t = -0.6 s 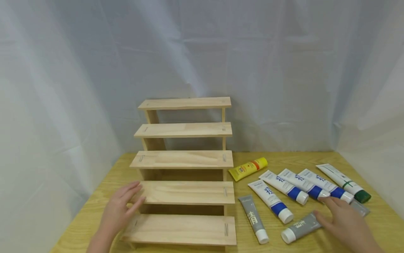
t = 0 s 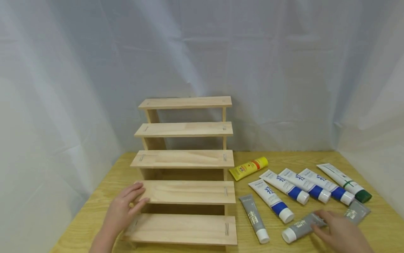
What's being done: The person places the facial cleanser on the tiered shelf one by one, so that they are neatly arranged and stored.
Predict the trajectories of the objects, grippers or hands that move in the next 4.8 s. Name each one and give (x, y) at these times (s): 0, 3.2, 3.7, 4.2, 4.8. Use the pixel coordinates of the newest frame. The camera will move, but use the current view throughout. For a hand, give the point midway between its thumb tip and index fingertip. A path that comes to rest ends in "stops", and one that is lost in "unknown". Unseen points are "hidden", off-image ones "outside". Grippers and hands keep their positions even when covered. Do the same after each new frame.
gray cleanser tube with white cap: (304, 228) hidden hidden (295, 196) (284, 182)

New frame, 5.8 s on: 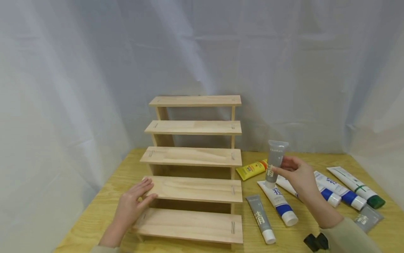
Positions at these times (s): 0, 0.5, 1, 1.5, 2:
gray cleanser tube with white cap: (275, 164) (270, 157) (264, 151) (258, 145) hidden
right hand: (267, 162) (261, 154) (255, 149) (249, 144) unknown

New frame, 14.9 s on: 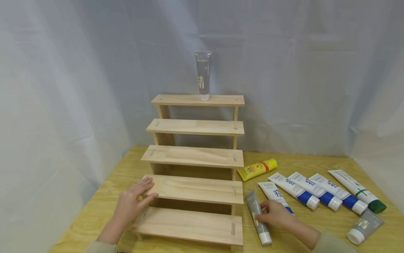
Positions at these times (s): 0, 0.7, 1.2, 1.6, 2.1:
gray cleanser tube with white cap: (258, 217) (263, 196) (263, 176) (258, 160) hidden
right hand: (248, 211) (254, 190) (253, 172) (249, 158) unknown

